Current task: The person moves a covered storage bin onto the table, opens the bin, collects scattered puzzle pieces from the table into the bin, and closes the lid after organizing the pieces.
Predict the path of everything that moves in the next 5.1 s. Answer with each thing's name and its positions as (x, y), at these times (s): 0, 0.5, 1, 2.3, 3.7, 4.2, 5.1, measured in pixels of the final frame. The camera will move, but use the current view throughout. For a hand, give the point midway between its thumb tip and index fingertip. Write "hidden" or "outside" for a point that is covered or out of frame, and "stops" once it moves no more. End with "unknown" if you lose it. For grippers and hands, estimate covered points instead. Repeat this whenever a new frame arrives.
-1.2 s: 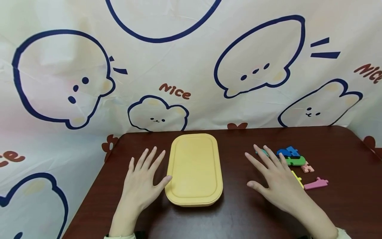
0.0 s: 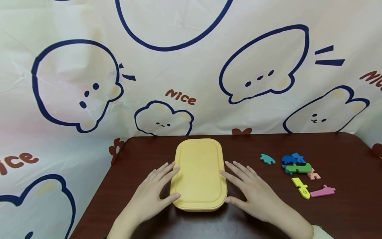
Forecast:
left hand: (177, 181) (183, 193) (184, 201) (184, 199) (178, 176) (175, 169) (175, 167)
right hand: (218, 185) (213, 195) (210, 198) (209, 196) (210, 177) (211, 168) (214, 163)

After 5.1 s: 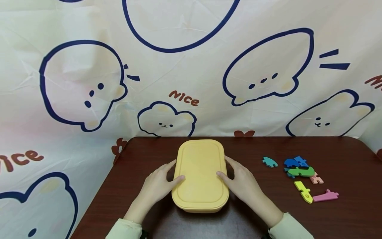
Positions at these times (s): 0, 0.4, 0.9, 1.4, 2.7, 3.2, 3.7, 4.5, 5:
yellow plastic lid: (201, 174) (200, 173) (200, 174) (201, 173) (192, 170) (182, 168) (168, 171) (148, 175) (138, 176)
left hand: (177, 167) (177, 168) (177, 169) (177, 170) (167, 165) (157, 163) (143, 163) (123, 167) (113, 169)
right hand: (217, 164) (217, 165) (217, 166) (217, 166) (210, 161) (200, 161) (188, 164) (169, 170) (158, 174)

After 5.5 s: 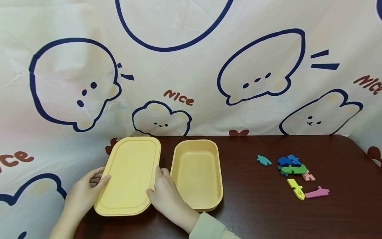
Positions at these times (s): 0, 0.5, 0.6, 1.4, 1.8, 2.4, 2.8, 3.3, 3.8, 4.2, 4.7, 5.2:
yellow plastic lid: (129, 176) (128, 178) (128, 179) (127, 186) (130, 188) (132, 190) stops
left hand: (104, 171) (104, 174) (104, 176) (103, 186) (106, 189) (108, 193) (108, 194) (109, 185) (114, 183) (121, 181) (131, 177) (142, 174)
right hand: (149, 177) (147, 183) (147, 183) (144, 189) (146, 192) (149, 195) (149, 196) (142, 197) (135, 199) (136, 199) (144, 198) (159, 193)

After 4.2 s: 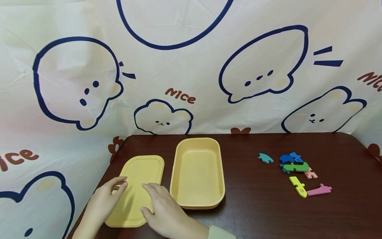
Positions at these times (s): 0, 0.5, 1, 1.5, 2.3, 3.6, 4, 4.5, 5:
left hand: (124, 179) (134, 175) (144, 172) (155, 174) (168, 174) (172, 170) stops
right hand: (138, 196) (147, 195) (162, 191) (178, 189) (196, 184) (224, 182) (230, 180) (236, 173) (243, 166)

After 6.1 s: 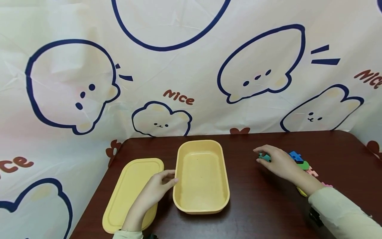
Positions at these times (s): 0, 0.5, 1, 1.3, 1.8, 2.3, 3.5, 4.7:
teal puzzle piece: (265, 157) (265, 157) (264, 157) (265, 158) (264, 157) (264, 157) (254, 155) (230, 160)
right hand: (252, 155) (256, 155) (259, 156) (258, 157) (257, 157) (257, 157) (247, 155) (223, 161)

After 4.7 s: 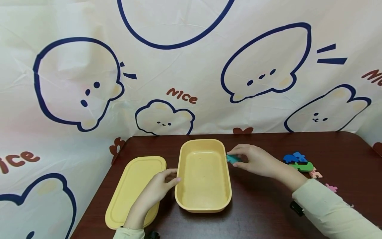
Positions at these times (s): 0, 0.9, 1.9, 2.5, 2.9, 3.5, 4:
teal puzzle piece: (233, 159) (219, 167) (209, 181) (208, 190) (207, 189) (207, 190) (209, 195)
right hand: (225, 161) (212, 170) (202, 184) (201, 192) (201, 192) (200, 193) (202, 189)

